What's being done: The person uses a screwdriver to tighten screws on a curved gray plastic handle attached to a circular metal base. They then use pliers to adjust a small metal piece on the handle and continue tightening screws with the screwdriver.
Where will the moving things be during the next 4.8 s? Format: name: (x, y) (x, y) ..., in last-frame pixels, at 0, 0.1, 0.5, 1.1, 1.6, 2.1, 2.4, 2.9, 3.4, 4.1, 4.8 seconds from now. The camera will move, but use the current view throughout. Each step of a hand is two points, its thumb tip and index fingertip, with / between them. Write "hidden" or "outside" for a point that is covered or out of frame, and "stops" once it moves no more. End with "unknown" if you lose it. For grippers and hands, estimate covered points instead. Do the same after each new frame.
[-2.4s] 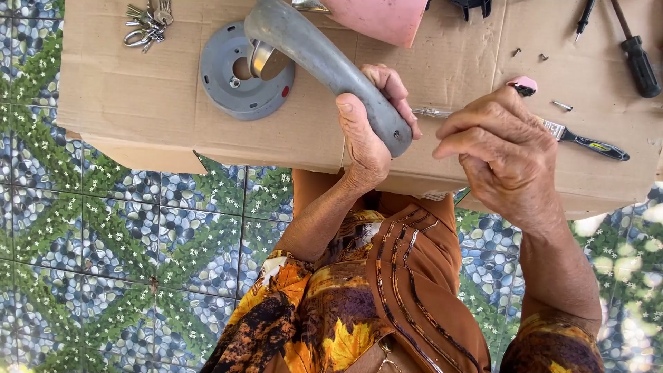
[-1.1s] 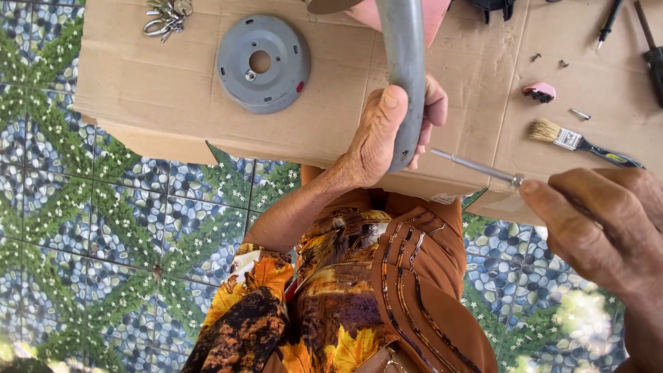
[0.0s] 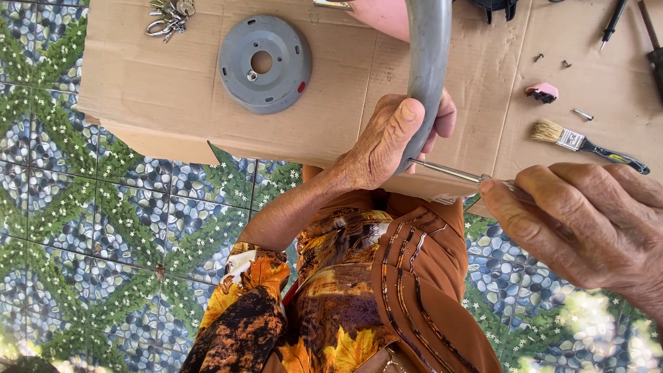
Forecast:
curved gray kettle handle with metal lid: (429, 47) (429, 47) (429, 48) (437, 45) (426, 41) (386, 29) (370, 19) (316, 21) (389, 22) (399, 33) (419, 43)
slim clear-handled screwdriver: (484, 180) (484, 180) (482, 180) (474, 189) (445, 188) (423, 169) (423, 157) (430, 145) (455, 153) (470, 162) (475, 166)
left hand: (412, 105)/(443, 138) (412, 105)/(443, 139) (409, 105)/(442, 139) (420, 110)/(442, 149) (414, 111)/(427, 151) (387, 93)/(408, 126) (385, 94)/(402, 115) (385, 117)/(399, 109) (385, 82)/(424, 114) (390, 84)/(433, 121) (404, 94)/(445, 137)
right hand: (506, 187)/(492, 181) (505, 196)/(490, 179) (501, 197)/(487, 182) (491, 192)/(479, 195) (479, 186)/(468, 165) (459, 168)/(466, 169) (455, 145)/(462, 146) (441, 152)/(441, 169) (473, 149)/(484, 143) (477, 170)/(495, 146) (486, 176)/(500, 143)

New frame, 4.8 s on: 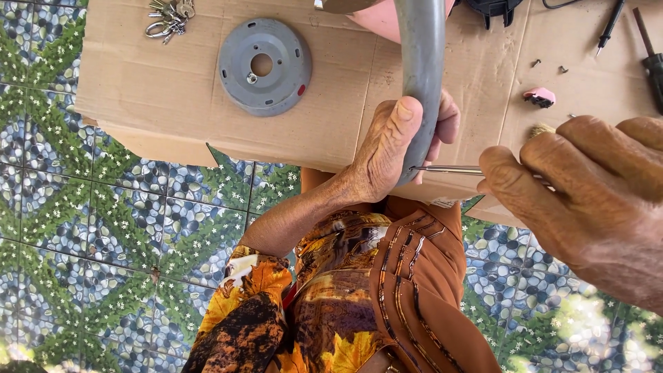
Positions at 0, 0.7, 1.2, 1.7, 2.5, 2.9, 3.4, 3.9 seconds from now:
curved gray kettle handle with metal lid: (423, 50) (432, 44) (420, 38) (412, 34) (402, 28) (420, 37) (411, 36) (439, 43)
slim clear-handled screwdriver: (477, 171) (438, 175) (440, 169) (439, 163) (427, 166) (441, 168) (429, 158) (442, 166)
left hand: (408, 100)/(447, 142) (420, 114)/(431, 151) (421, 123)/(431, 135) (420, 133)/(426, 136) (406, 114)/(417, 131) (421, 129)/(429, 137) (401, 74)/(425, 122) (430, 109)/(435, 137)
right hand: (487, 181)/(502, 149) (472, 177)/(495, 175) (480, 147)/(496, 194) (453, 159)/(463, 157) (461, 157)/(466, 165) (455, 172)/(449, 179) (463, 176)/(462, 155) (480, 182)/(485, 168)

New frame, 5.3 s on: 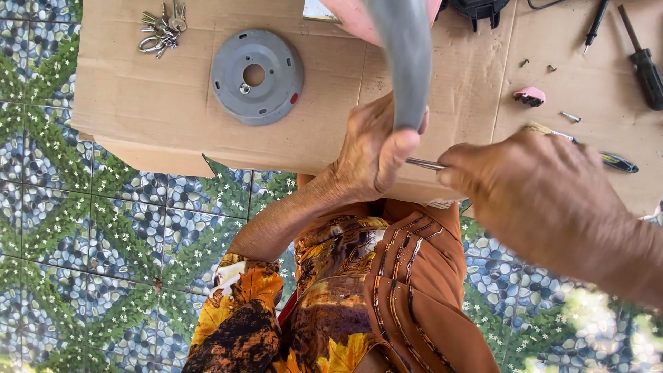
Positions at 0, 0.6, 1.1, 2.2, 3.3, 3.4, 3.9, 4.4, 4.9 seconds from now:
curved gray kettle handle with metal lid: (408, 50) (388, 40) (422, 42) (408, 44) (403, 49) (383, 47) (366, 48) (370, 50) (385, 52)
slim clear-handled screwdriver: (435, 166) (430, 152) (428, 162) (464, 151) (434, 149) (465, 152) (433, 155) (427, 162) (421, 164)
left hand: (402, 140)/(418, 134) (377, 76)/(415, 116) (403, 83)/(428, 133) (402, 107)/(415, 123) (404, 119)/(420, 114) (375, 96)/(407, 118) (352, 73)/(405, 114) (358, 74)/(405, 118) (368, 80)/(411, 128)
right hand: (456, 164)/(459, 190) (469, 142)/(454, 144) (467, 170)/(461, 149) (468, 157)/(465, 125) (452, 152)/(458, 139) (469, 153)/(467, 131) (483, 156)/(441, 131) (474, 155)/(443, 143) (442, 172)/(440, 150)

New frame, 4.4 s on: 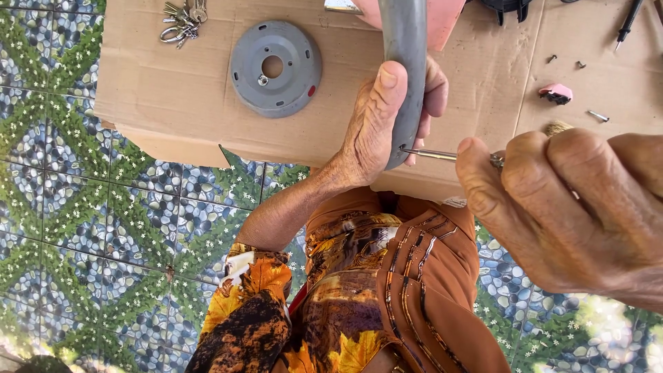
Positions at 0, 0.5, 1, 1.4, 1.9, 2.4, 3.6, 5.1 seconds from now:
curved gray kettle handle with metal lid: (404, 39) (420, 42) (451, 46) (441, 47) (434, 50) (399, 40) (460, 51) (421, 50)
slim clear-handled screwdriver: (456, 157) (449, 159) (445, 163) (446, 161) (460, 157) (442, 146) (463, 165) (440, 165)
left hand: (393, 63)/(433, 113) (403, 70)/(439, 122) (433, 78)/(447, 137) (428, 88)/(438, 135) (434, 124)/(441, 126) (388, 73)/(422, 114) (448, 119)/(438, 135) (408, 100)/(422, 139)
right hand: (507, 152)/(473, 138) (472, 168)/(471, 146) (460, 172)/(514, 157) (495, 137)/(519, 171) (477, 173)/(472, 151) (480, 140)/(479, 147) (477, 161)/(480, 160) (496, 169)/(464, 155)

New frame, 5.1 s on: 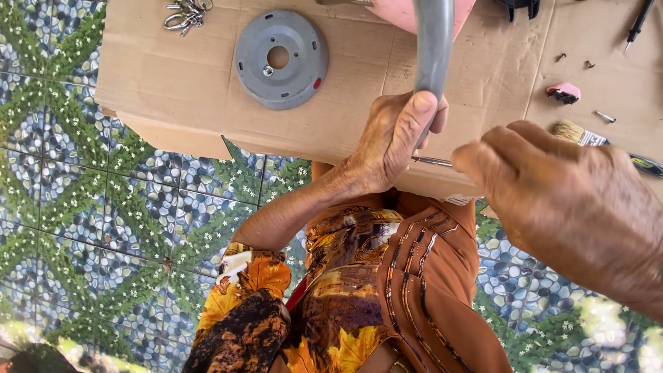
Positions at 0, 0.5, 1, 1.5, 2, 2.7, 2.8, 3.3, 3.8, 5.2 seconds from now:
curved gray kettle handle with metal lid: (434, 47) (449, 46) (377, 33) (371, 12) (334, 48) (331, 33) (331, 33) (330, 15) (342, 22) (383, 115)
slim clear-handled screwdriver: (448, 164) (457, 164) (491, 159) (500, 145) (550, 133) (552, 142) (553, 140) (550, 140) (550, 149) (529, 130)
left hand: (421, 97)/(431, 137) (434, 93)/(436, 140) (386, 67)/(422, 82) (451, 59)/(465, 43) (442, 81)/(457, 74) (450, 79)/(449, 113) (449, 81)/(451, 107) (451, 76)/(452, 115) (454, 76)/(458, 95) (460, 153)/(464, 115)
right hand: (504, 169)/(473, 154) (482, 149)/(511, 160) (478, 183)/(482, 186) (465, 133)/(486, 118) (504, 134)/(521, 160) (504, 146)/(511, 143) (504, 147)/(514, 139) (503, 149)/(517, 139) (500, 148)/(504, 144) (493, 144)/(496, 128)

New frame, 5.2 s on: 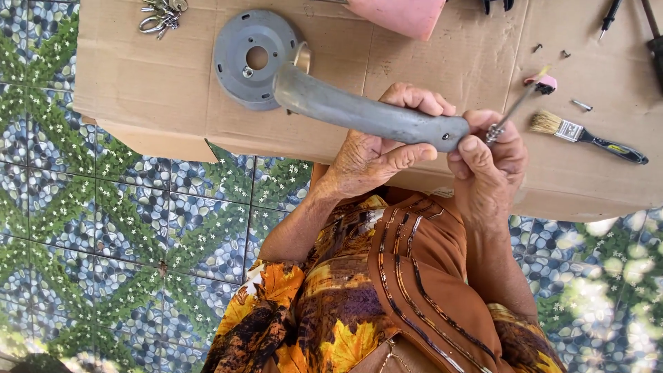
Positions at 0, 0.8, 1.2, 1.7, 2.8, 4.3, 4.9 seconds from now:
curved gray kettle handle with metal lid: (357, 114) (324, 122) (320, 146) (347, 136) (370, 131) (394, 113) (395, 114)
slim clear-handled screwdriver: (501, 123) (478, 143) (447, 169) (456, 160) (502, 111) (515, 52) (575, 34)
left hand: (431, 151)/(435, 112) (395, 164)/(396, 131) (384, 156)/(392, 149) (396, 152)/(411, 153) (349, 103)/(335, 91) (379, 108)/(375, 93) (374, 107)/(369, 101)
right hand: (468, 139)/(471, 122) (439, 149)/(446, 139) (426, 157)/(428, 155) (457, 144)/(451, 153) (478, 116)/(474, 114) (495, 49)/(513, 49) (579, 15)/(592, 23)

